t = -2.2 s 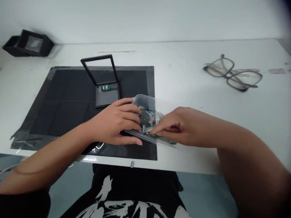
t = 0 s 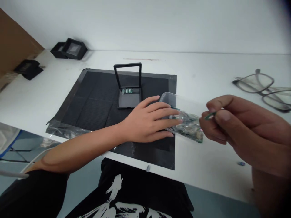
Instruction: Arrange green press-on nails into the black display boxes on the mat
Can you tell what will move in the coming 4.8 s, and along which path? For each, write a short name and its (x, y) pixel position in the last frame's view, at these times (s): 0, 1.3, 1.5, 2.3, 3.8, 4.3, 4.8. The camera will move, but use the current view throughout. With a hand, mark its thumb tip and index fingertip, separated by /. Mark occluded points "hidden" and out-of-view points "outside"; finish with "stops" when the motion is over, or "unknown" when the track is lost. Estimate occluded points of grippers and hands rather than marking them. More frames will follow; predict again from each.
green press-on nail with pale tip: (211, 115) (134, 91) (135, 90) (133, 92) (132, 88) stops
left hand: (173, 134)/(180, 121) (114, 73)/(110, 62) (121, 79)/(120, 71) (122, 80)/(123, 74) (181, 129)/(177, 125) (182, 124)/(201, 122) (192, 117)/(216, 107)
right hand: (212, 107)/(208, 119) (134, 89)/(137, 93) (135, 88)/(139, 91) (136, 93)/(136, 91) (232, 105)/(222, 104) (225, 112)/(216, 110) (224, 112)/(214, 111)

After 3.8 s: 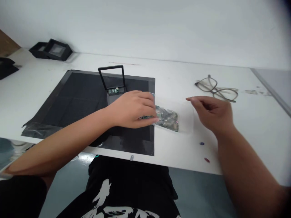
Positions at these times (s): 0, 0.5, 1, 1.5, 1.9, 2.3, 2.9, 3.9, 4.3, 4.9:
clear plastic tub of press-on nails: (166, 116) (162, 117) (161, 118) (161, 118) (162, 120) (165, 120) (164, 120) (163, 118) (163, 120) (165, 123)
left hand: (156, 119)/(154, 117) (160, 117)/(173, 115) (164, 109)/(179, 101) (164, 106)/(182, 100) (172, 102)/(182, 92) (167, 109)/(174, 86) (160, 112)/(164, 113) (151, 131)/(147, 117) (145, 123)/(141, 118) (140, 125)/(146, 124)
right hand: (192, 100)/(187, 101) (188, 105)/(183, 105) (188, 106)/(183, 106) (188, 106)/(183, 108) (187, 107)/(183, 109) (187, 108)/(183, 109) (187, 109)/(184, 109) stops

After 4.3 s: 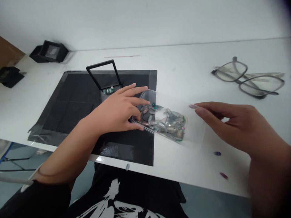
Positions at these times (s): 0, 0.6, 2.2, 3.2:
clear plastic tub of press-on nails: (167, 119) (170, 122) (174, 124) (175, 123)
left hand: (142, 128)/(138, 122) (133, 132)/(140, 131) unknown

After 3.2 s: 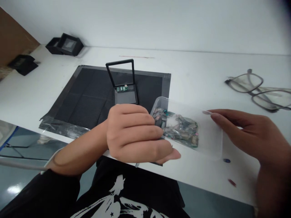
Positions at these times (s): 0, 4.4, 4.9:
clear plastic tub of press-on nails: (185, 127) hidden (185, 117)
green press-on nail: (172, 147) hidden (142, 123)
left hand: (173, 154)/(164, 145) (186, 159)/(194, 167) (140, 127)/(143, 128)

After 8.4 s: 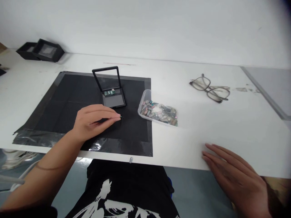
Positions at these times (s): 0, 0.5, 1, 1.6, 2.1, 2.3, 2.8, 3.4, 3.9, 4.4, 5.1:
clear plastic tub of press-on nails: (162, 111) (162, 111) (162, 111) (162, 111) (162, 111) (162, 111) (163, 115) (163, 121) (164, 122) (166, 122) (175, 123)
left hand: (117, 120)/(120, 118) (117, 120)/(120, 119) (116, 120)/(119, 119) (113, 125)/(114, 125) (116, 123)/(119, 121) (116, 120)/(119, 117) (118, 114)/(126, 108) (119, 121)/(124, 116) (118, 122)/(122, 115) stops
right hand: (206, 159)/(201, 152) (205, 177)/(202, 170) (223, 126)/(217, 122) (138, 163)/(130, 157) (188, 134)/(187, 131) (189, 104)/(190, 96) (176, 123)/(179, 120) (177, 115)/(177, 112) (176, 120)/(178, 122) (185, 116)/(182, 122) (185, 114)/(186, 117)

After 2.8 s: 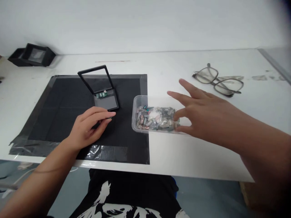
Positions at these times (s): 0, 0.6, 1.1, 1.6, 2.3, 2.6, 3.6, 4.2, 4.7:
clear plastic tub of press-on nails: (160, 116) (159, 126) (160, 126) (164, 125) (174, 124) (172, 127) stops
green press-on nail: (110, 118) (113, 126) (111, 126) (110, 125) (109, 123) (108, 124) hidden hidden hidden
green press-on nail: hidden hidden hidden hidden hidden hidden (126, 155) (119, 150) (119, 149)
left hand: (108, 119)/(114, 114) (109, 127)/(113, 123) (109, 128)/(110, 123) (109, 129)/(111, 122) (107, 127)/(109, 121) (106, 126)/(108, 119) (86, 117)/(87, 113) (95, 105)/(98, 105) (101, 110)/(101, 104)
right hand: (175, 124)/(179, 121) (174, 118)/(175, 113) (174, 122)/(176, 124) (185, 117)/(182, 124) (186, 113)/(187, 117) (186, 113)/(188, 115) (125, 149)/(126, 156) (120, 148)/(123, 155) (120, 146)/(123, 153)

